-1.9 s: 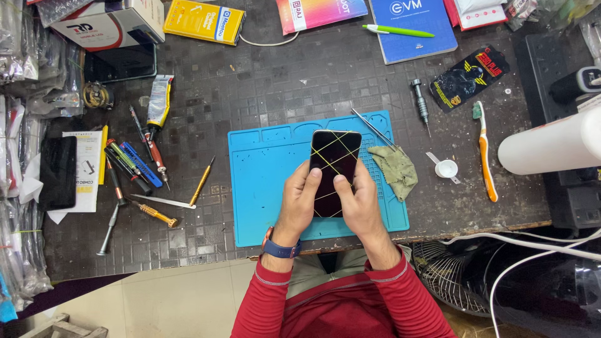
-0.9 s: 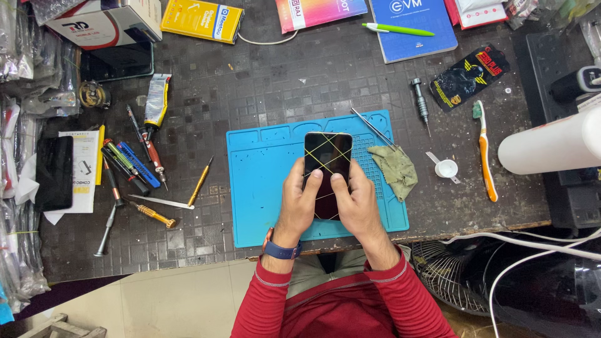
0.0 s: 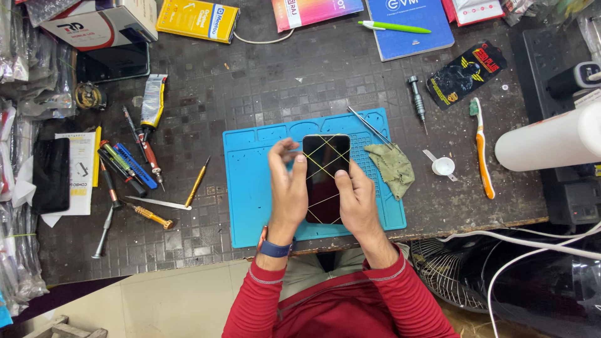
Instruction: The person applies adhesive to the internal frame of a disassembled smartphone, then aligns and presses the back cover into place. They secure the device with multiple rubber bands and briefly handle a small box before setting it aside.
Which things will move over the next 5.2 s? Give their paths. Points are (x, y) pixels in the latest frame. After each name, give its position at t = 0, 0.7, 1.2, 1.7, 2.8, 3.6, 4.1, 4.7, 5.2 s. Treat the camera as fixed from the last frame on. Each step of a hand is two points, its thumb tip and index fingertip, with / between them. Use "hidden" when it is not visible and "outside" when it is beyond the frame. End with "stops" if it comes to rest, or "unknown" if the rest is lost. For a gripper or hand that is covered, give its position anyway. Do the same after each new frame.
black smartphone wrapped in rubber bands: (326, 178) (334, 167) (335, 166) (341, 166) (357, 157) (368, 149) (350, 156) (340, 169) (331, 177)
flat rainbow-colored box: (317, 10) (317, 10) (309, 8) (296, 106) (285, 198) (288, 198) (289, 198) (289, 206) (288, 209)
left hand: (304, 155)/(295, 138) (308, 30)/outside outside/(283, 4) (287, 84)/(270, 97) (309, 206)/(301, 163) (317, 209)/(303, 156) (319, 208)/(306, 154) (320, 214)/(303, 157) (322, 216)/(301, 157)
right hand: (340, 171)/(332, 158) (350, 159)/(339, 150) (351, 159)/(339, 148) (358, 160)/(347, 145) (371, 163)/(366, 146) (375, 161)/(374, 151) (356, 166)/(354, 151) (353, 173)/(366, 150) (352, 170)/(363, 153)

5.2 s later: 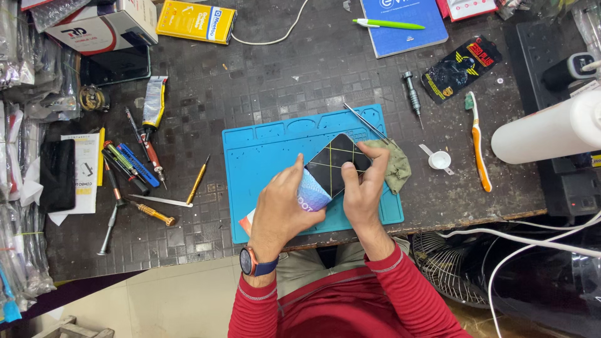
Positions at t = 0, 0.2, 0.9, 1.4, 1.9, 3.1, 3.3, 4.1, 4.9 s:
black smartphone wrapped in rubber bands: (329, 171) (325, 170) (314, 167) hidden hidden hidden hidden hidden hidden
flat rainbow-colored box: (286, 203) (286, 202) (283, 200) (283, 199) (299, 182) (237, 70) (219, 28) (199, 10) (184, 10)
left hand: (320, 209)/(298, 152) (319, 207)/(296, 150) (318, 194)/(288, 143) (316, 187)/(297, 139) (327, 204)/(294, 145) (236, 71)/(234, 60) (216, 31)/(216, 22) (236, 24)/(210, 9) (276, 63)/(265, 51)
right hand: (349, 164)/(360, 146) (331, 176)/(351, 152) (310, 192)/(327, 159) (309, 189)/(315, 178) (331, 174)/(340, 168) (354, 157)/(355, 143) (352, 156)/(351, 144) (345, 154)/(342, 149) (336, 157)/(338, 152)

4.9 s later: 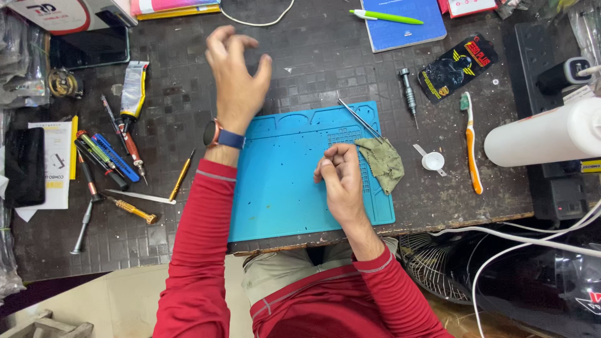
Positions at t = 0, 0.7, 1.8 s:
left hand: (265, 60)/(252, 46) (309, 130)/(308, 123) (308, 126)/(307, 119)
right hand: (326, 160)/(328, 154) (335, 148)/(337, 138) outside

